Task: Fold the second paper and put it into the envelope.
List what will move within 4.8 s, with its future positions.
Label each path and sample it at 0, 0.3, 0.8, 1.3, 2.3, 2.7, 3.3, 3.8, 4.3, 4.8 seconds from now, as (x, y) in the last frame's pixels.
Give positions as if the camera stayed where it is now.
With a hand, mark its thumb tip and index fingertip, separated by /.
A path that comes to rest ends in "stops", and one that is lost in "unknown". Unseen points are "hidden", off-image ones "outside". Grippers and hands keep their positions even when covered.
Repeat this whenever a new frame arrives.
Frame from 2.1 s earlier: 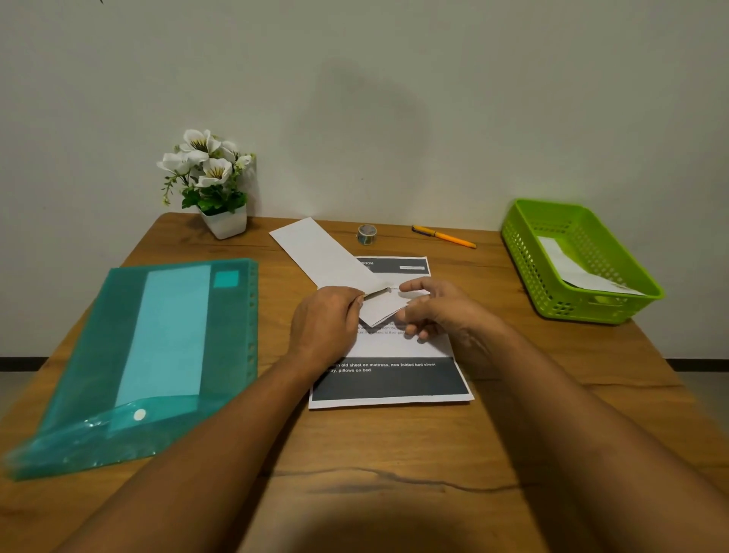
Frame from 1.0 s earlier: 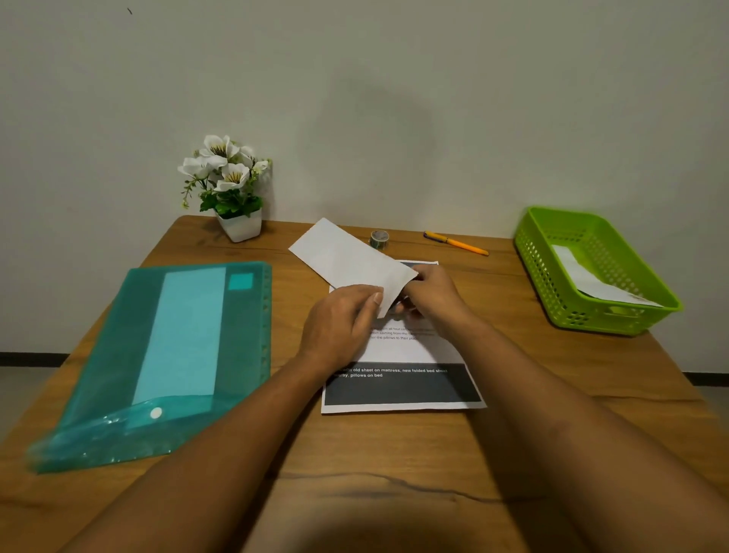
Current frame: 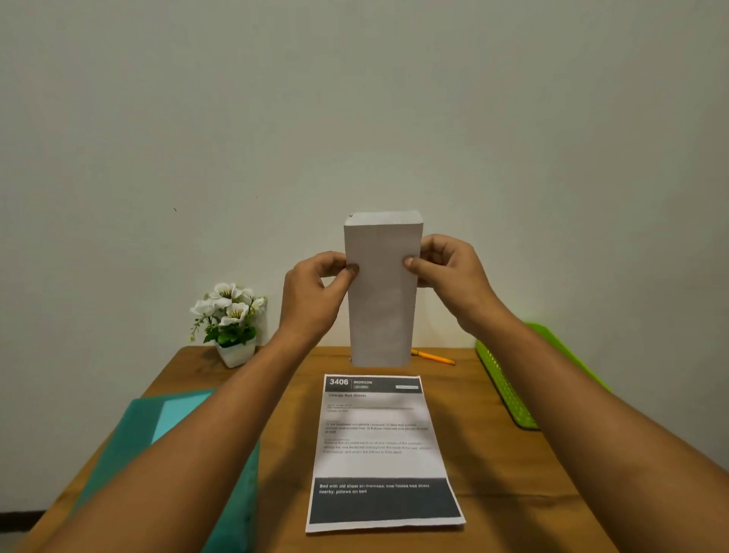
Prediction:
white envelope: (382, 290) (389, 365) (389, 370) (383, 382) (373, 427) (360, 442) (415, 448) (414, 455) (412, 471) (437, 451)
left hand: (351, 262)/(354, 258) (353, 317)/(347, 297) (376, 313)/(381, 301) (374, 310)/(378, 310) (301, 396)/(286, 429) (296, 438)/(276, 464) (353, 441)/(335, 459) (344, 445)/(335, 420) (339, 448)/(341, 433) (334, 473)/(340, 459)
right hand: (409, 261)/(405, 257) (397, 318)/(398, 305) (396, 312)/(393, 304) (386, 312)/(385, 314) (356, 381)/(349, 376) (340, 407)/(329, 405) (397, 410)/(385, 409) (389, 415)/(379, 414) (356, 431)/(346, 427) (350, 437)/(341, 429)

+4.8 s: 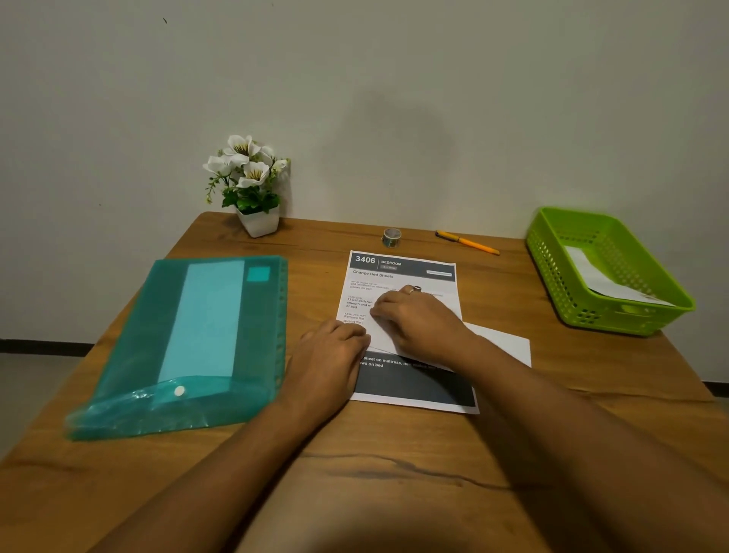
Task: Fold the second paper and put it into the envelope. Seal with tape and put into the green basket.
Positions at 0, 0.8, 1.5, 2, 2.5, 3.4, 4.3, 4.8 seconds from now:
white envelope: (474, 340) (474, 338) (466, 337) (469, 339) (467, 341) (477, 337) (418, 334) (423, 335)
left hand: (362, 349)/(369, 336) (364, 348)/(368, 340) (362, 350)/(366, 344) (361, 349)/(367, 342) (361, 349)/(366, 343) (376, 336)/(377, 311) (387, 324)/(380, 292) (398, 234)/(391, 222)
right hand: (380, 318)/(371, 309) (374, 327)/(370, 330) (372, 331)/(366, 333) (376, 329)/(365, 327) (374, 334)/(363, 335) (399, 338)/(402, 319) (455, 326)/(471, 304) (419, 235)/(417, 221)

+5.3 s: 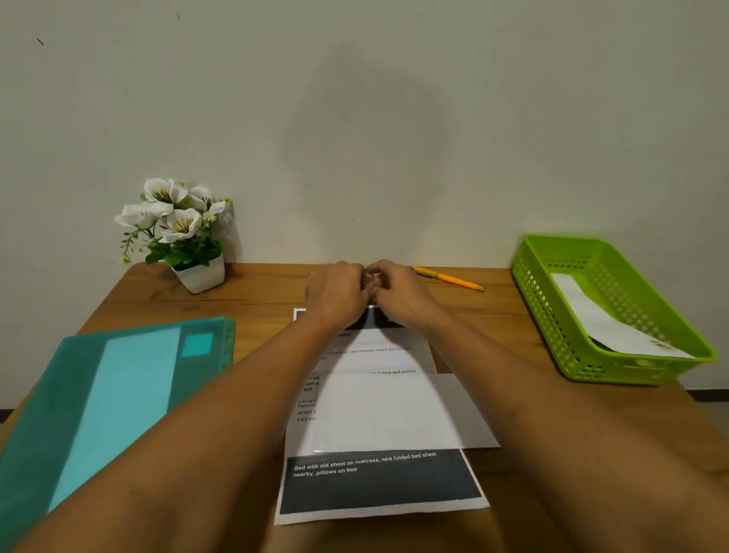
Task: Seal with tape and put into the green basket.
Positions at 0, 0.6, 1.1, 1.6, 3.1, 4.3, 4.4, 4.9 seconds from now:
small tape roll: (368, 279) (371, 268) (370, 262) (371, 276) (372, 289) (364, 290) stops
small piece of tape with red marks: hidden hidden hidden hidden (459, 352) (424, 377) (425, 379) (504, 343)
left hand: (372, 281)/(360, 279) (373, 281)/(368, 270) (374, 273)/(370, 261) (368, 277)/(367, 276) (373, 283)/(363, 277) (414, 370)/(422, 375) (413, 372)/(421, 377) (447, 388)/(439, 355)
right hand: (381, 291)/(366, 273) (386, 291)/(371, 275) (387, 284)/(376, 265) (374, 278)/(376, 272) (459, 349)/(463, 360) (436, 372)/(440, 368) (436, 375)/(444, 373) (509, 349)/(511, 356)

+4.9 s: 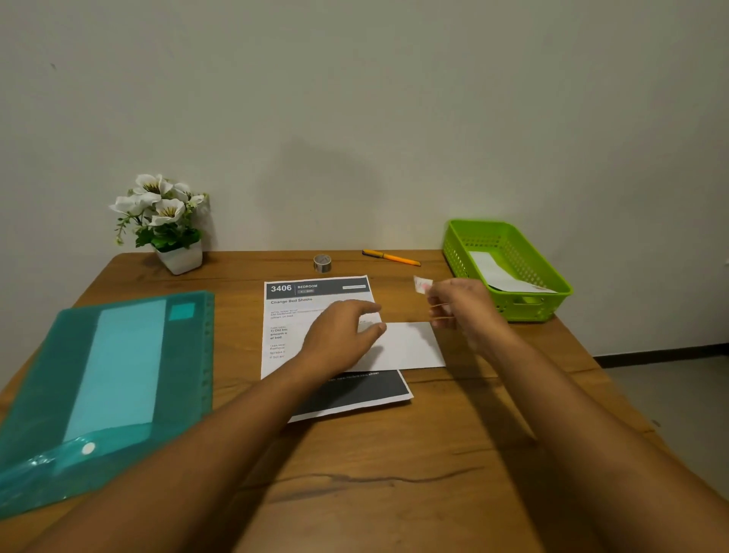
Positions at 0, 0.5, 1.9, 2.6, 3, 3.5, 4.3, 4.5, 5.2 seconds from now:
white envelope: (385, 348) (330, 348) (329, 349) (329, 349) (329, 348) (329, 348) (328, 348) (328, 348) (355, 352)
printed paper sheet: (296, 335) (296, 335) (296, 335) (296, 335) (296, 335) (296, 335) (296, 335) (296, 335) (327, 325)
small piece of tape with red marks: (423, 285) (415, 327) hidden hidden hidden (412, 328) stops
left hand: (383, 319)/(378, 299) (403, 346)/(400, 324) (400, 342)/(397, 315) (399, 343)/(397, 316) (400, 343)/(398, 316) (401, 344)/(397, 316) (400, 343)/(398, 316) (400, 344)/(398, 316) (315, 364)/(307, 321)
right hand: (426, 289)/(428, 294) (421, 324)/(426, 331) (419, 336)/(413, 326) (411, 338)/(406, 324) (412, 341)/(408, 324) (416, 344)/(421, 334) (409, 338)/(417, 327) (409, 338)/(420, 333) (400, 354)/(417, 319)

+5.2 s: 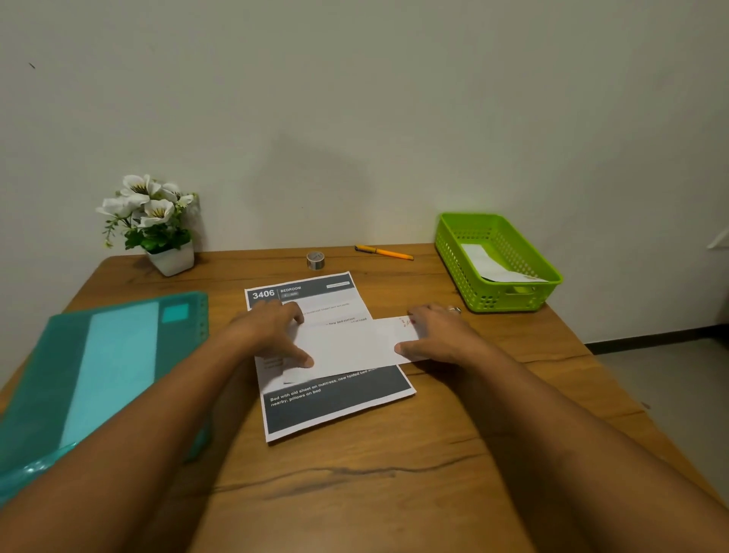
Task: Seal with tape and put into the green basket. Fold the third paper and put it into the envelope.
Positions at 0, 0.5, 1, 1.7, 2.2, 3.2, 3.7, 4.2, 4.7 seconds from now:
white envelope: (351, 347) (353, 346) (358, 337) (374, 300) (458, 251) (494, 262) stops
printed paper sheet: (321, 320) (326, 386) (332, 366) (332, 366) (332, 366) (332, 366) (332, 366) (324, 366) (334, 348)
small piece of tape with red marks: (406, 323) (412, 327) (409, 304) (436, 292) (520, 275) hidden hidden hidden hidden
left hand: (311, 360)/(301, 318) (299, 314)/(302, 309) (285, 327)/(289, 305) (296, 301)/(296, 290) (396, 208)/(381, 219) (498, 299)/(499, 279) (347, 307)/(341, 287) (302, 323)/(299, 296) (305, 324)/(302, 297)
right hand: (395, 347)/(411, 312) (411, 330)/(413, 330) (410, 304)/(410, 305) (444, 292)/(444, 294) (531, 281)/(529, 279) (540, 277)/(555, 283) (394, 295)/(403, 296) (297, 348)/(308, 302) (339, 315)/(358, 280)

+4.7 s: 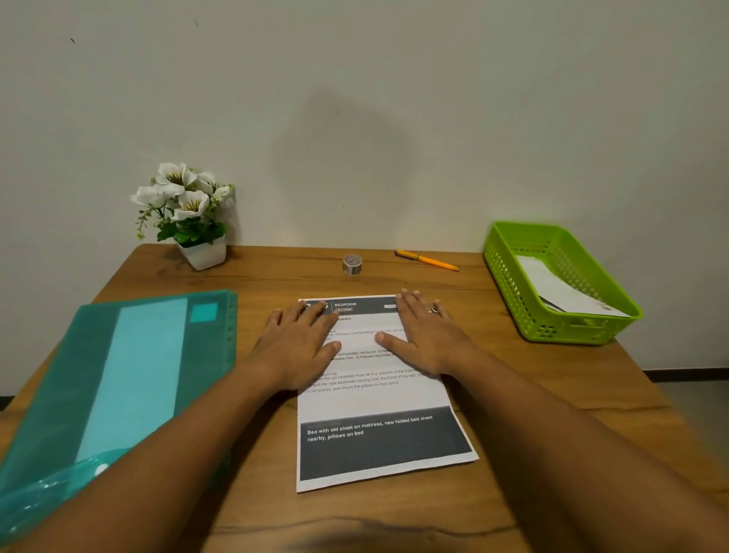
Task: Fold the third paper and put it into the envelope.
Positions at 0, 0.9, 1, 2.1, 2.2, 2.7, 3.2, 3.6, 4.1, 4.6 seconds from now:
printed paper sheet: (374, 377) (378, 371) (379, 375) (377, 390) (387, 386) (373, 392) (380, 391) (376, 389) (377, 386) (378, 397)
left hand: (340, 339)/(337, 307) (345, 336)/(348, 269) (348, 335)/(352, 272) (348, 344)/(337, 309) (343, 343)/(329, 306) (358, 342)/(348, 307) (349, 346)/(342, 308) (349, 346)/(347, 316) (353, 342)/(351, 308) (358, 340)/(357, 311)
right hand: (376, 333)/(398, 292) (381, 333)/(376, 281) (380, 331)/(380, 289) (374, 348)/(387, 313) (388, 346)/(406, 310) (366, 349)/(387, 313) (390, 348)/(401, 318) (389, 351)/(380, 306) (384, 351)/(380, 308) (388, 338)/(387, 320)

